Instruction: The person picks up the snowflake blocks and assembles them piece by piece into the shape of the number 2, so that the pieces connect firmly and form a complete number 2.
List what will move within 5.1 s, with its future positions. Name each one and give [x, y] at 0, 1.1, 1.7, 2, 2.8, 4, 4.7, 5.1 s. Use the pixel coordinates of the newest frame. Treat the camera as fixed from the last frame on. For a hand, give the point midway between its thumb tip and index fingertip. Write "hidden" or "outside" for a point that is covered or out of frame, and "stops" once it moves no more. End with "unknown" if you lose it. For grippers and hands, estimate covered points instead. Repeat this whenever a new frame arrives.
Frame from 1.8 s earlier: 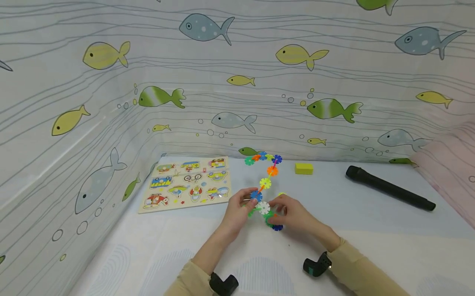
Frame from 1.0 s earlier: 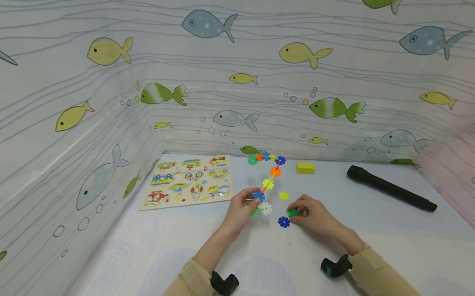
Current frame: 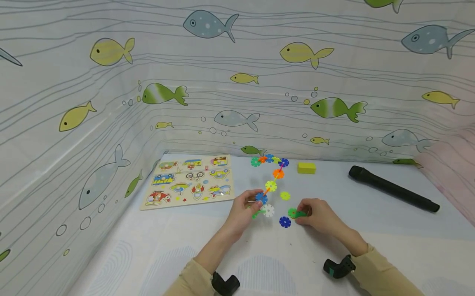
teal green snowflake block: [301, 215] [283, 212] [282, 212] [280, 211] [281, 211] [279, 213] stops
right hand: [293, 219] [281, 215] [279, 216] [278, 215] [277, 210] [275, 214] [282, 202] [286, 197]

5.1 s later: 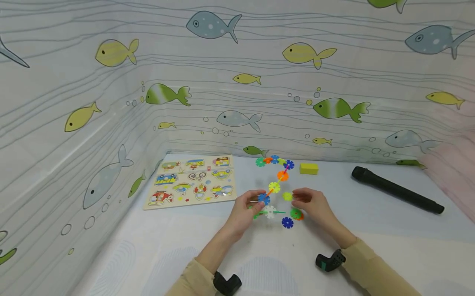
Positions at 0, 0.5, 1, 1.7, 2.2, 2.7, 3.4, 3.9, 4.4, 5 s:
yellow snowflake block: [288, 196] [287, 197] [288, 199] [296, 212] [294, 213] [291, 214] stops
bright green snowflake block: [296, 214] [296, 214] [296, 214] [304, 227] [305, 234] stops
right hand: [289, 198] [283, 196] [285, 200] [292, 213] [290, 213] [287, 211] [286, 210] [285, 211] [283, 214] [283, 215]

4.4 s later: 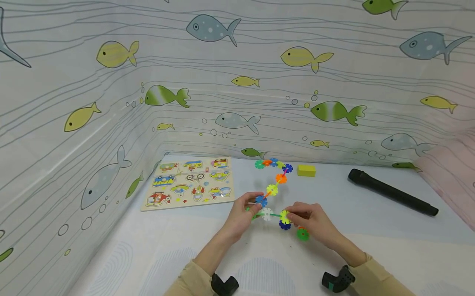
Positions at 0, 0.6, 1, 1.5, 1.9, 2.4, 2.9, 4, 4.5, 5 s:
dark blue snowflake block: [285, 224] [285, 224] [285, 224] [285, 224] [285, 224] [285, 224] [286, 226] [292, 213] [291, 211] [289, 211]
right hand: [280, 215] [280, 216] [280, 213] [284, 209] [283, 219] [281, 227] [281, 228] [289, 217] stops

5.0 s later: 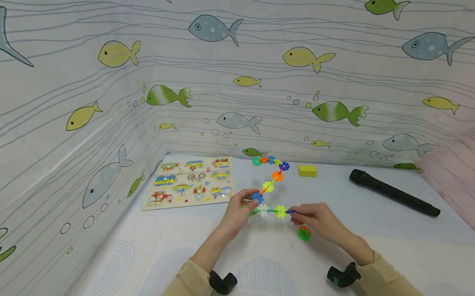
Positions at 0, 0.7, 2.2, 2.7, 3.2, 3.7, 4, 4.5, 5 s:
multicolored snowflake block assembly: [268, 187] [269, 187] [270, 188] [269, 187] [273, 188] [277, 190] [279, 193] [282, 194] [275, 192]
teal green snowflake block: [272, 211] [272, 211] [273, 212] [272, 211] [277, 211] [281, 215] [282, 217] [284, 218] [278, 216]
yellow snowflake block: [281, 211] [281, 211] [282, 212] [281, 211] [286, 211] [289, 215] [291, 218] [294, 218] [287, 217]
dark blue snowflake block: [290, 211] [289, 212] [290, 213] [290, 212] [295, 211] [300, 216] [302, 218] [304, 219] [297, 217]
left hand: [254, 197] [254, 198] [255, 199] [255, 198] [257, 198] [261, 200] [263, 202] [266, 204] [260, 202]
right hand: [287, 217] [285, 215] [285, 214] [283, 213] [282, 206] [278, 218] [278, 222] [281, 223] [285, 222]

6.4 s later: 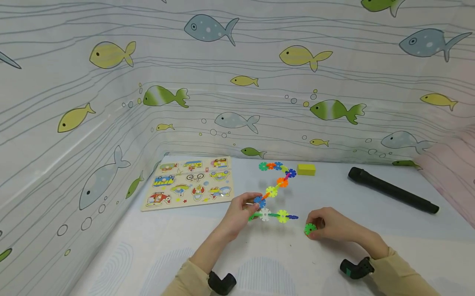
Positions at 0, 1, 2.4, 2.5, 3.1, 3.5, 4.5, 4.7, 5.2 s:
bright green snowflake block: [310, 229] [299, 211] [300, 216] [300, 216] [301, 214] [304, 216] [303, 217] [303, 217] [295, 215]
right hand: [305, 235] [292, 212] [293, 214] [293, 214] [285, 215] [283, 215] [283, 224] [283, 224] [295, 221]

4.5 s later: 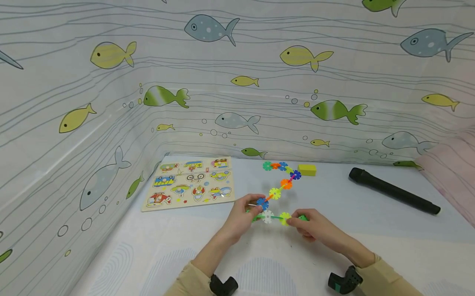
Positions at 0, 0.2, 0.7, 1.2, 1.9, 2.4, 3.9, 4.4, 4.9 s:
multicolored snowflake block assembly: [275, 193] [276, 194] [266, 188] [268, 190] [269, 191] [267, 190] [275, 194] stops
teal green snowflake block: [277, 217] [277, 218] [269, 211] [269, 213] [270, 214] [270, 213] [277, 217] [281, 220] [280, 219]
yellow snowflake block: [285, 218] [285, 219] [277, 212] [278, 214] [279, 216] [279, 214] [286, 218] [289, 221] [289, 221]
dark blue snowflake block: hidden hidden [287, 214] [288, 215] [289, 217] [287, 215] [295, 219] [299, 221] [299, 222]
orange snowflake block: [312, 234] [312, 234] [312, 234] [312, 233] [312, 220] [308, 216] [316, 221] stops
left hand: [260, 203] [260, 203] [251, 198] [252, 199] [253, 200] [252, 199] [259, 204] stops
right hand: [284, 224] [284, 225] [295, 221] [308, 233] [304, 226] [301, 223] [291, 223] [296, 225] [296, 226]

